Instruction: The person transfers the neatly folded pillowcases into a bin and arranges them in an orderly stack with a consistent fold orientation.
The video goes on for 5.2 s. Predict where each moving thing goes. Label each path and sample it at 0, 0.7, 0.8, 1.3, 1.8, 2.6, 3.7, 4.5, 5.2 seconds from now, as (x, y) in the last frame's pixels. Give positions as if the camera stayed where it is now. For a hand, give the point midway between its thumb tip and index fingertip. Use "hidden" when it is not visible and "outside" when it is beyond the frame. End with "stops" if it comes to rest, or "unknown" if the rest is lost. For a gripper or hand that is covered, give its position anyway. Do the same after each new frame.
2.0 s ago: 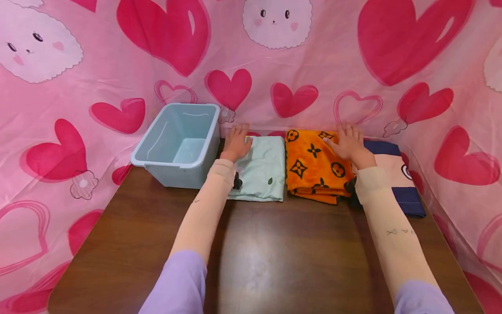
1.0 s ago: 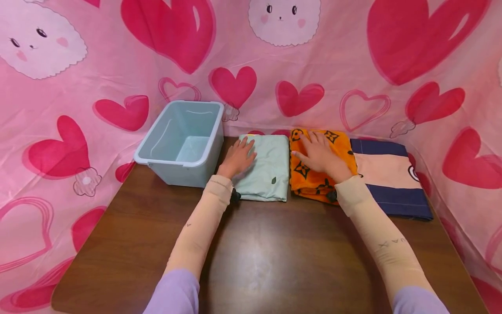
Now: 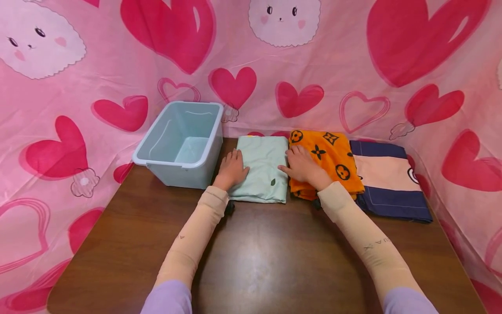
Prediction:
left hand: (244, 158) (241, 168) (240, 168) (240, 167) (240, 169) (241, 161) (242, 157) (243, 155) (244, 151)

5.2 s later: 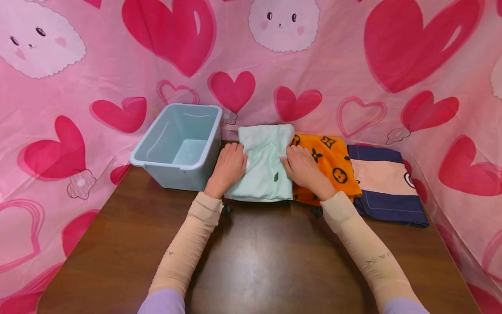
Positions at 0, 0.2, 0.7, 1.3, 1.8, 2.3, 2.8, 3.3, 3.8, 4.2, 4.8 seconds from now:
mint green folded pillowcase: (264, 163) (263, 162) (261, 161) (259, 158) (259, 157) (258, 153) (256, 149) (254, 147) (255, 142) (253, 139) (249, 135)
left hand: (243, 153) (242, 153) (239, 152) (236, 149) (237, 146) (236, 141) (233, 135) (230, 133) (230, 129) (228, 128) (225, 122)
right hand: (285, 159) (285, 158) (284, 156) (282, 154) (283, 152) (282, 148) (280, 144) (279, 142) (280, 137) (280, 133) (276, 129)

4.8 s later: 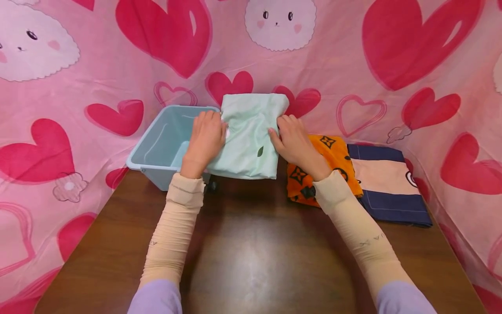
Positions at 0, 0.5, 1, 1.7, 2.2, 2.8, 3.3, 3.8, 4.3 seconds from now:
mint green folded pillowcase: (247, 136) (244, 135) (240, 132) (235, 129) (233, 126) (226, 124) (222, 121) (217, 120) (211, 120)
left hand: (222, 124) (218, 122) (214, 120) (208, 116) (203, 115) (195, 111) (190, 108) (183, 104) (177, 105)
right hand: (274, 129) (270, 129) (267, 126) (263, 123) (261, 121) (253, 118) (249, 117) (244, 116) (239, 115)

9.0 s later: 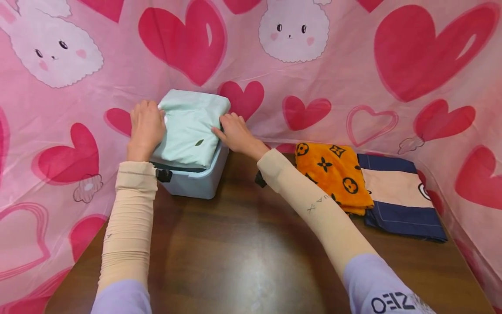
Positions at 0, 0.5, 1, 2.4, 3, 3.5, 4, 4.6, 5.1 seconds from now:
mint green folded pillowcase: (187, 128) (186, 129) (183, 135) (187, 139) (187, 142) (187, 144) (187, 147) (188, 153) (192, 157)
left hand: (155, 111) (155, 112) (154, 118) (158, 132) (160, 136) (163, 138) (166, 143) (172, 142) (178, 140)
right hand: (215, 129) (213, 131) (212, 137) (208, 146) (208, 146) (208, 145) (208, 143) stops

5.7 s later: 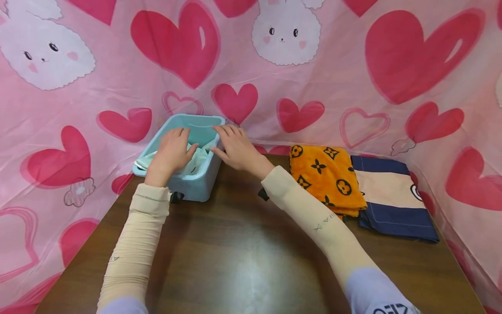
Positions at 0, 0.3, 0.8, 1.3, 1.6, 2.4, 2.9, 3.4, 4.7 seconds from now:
left hand: (190, 137) (201, 136) (226, 142) (247, 156) (262, 168) (291, 182) (299, 177) (301, 177) (298, 182)
right hand: (211, 139) (225, 142) (248, 151) (270, 156) (283, 157) (311, 166) (328, 167) (340, 170) (340, 180)

